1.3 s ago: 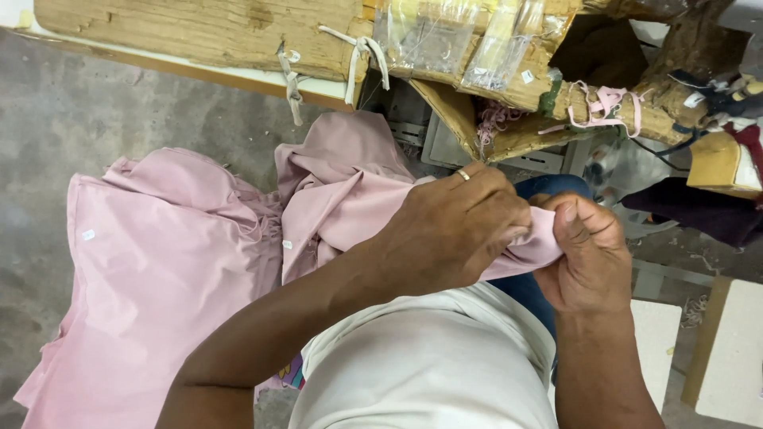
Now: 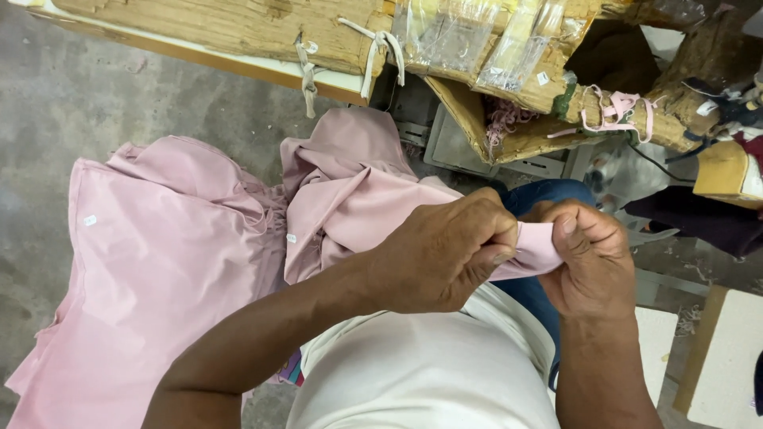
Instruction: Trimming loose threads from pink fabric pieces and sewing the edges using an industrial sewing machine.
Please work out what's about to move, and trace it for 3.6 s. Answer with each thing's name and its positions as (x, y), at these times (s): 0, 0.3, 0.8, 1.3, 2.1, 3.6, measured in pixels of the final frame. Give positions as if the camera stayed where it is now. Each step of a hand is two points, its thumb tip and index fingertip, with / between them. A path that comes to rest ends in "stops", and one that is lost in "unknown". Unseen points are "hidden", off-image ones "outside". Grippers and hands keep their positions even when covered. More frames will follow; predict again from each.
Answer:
pink fabric garment: (376, 203) (377, 202) (380, 205) (383, 205) (393, 203) (688, 99)
left hand: (502, 250)/(499, 250) (489, 236)/(480, 249) (536, 258)/(537, 229) (517, 249)/(512, 244) (491, 293)/(489, 284) outside
right hand: (566, 222)/(540, 242) (586, 233)/(562, 248) (612, 225)/(581, 251) (609, 225)/(579, 246) (583, 294)/(553, 269) outside/(738, 137)

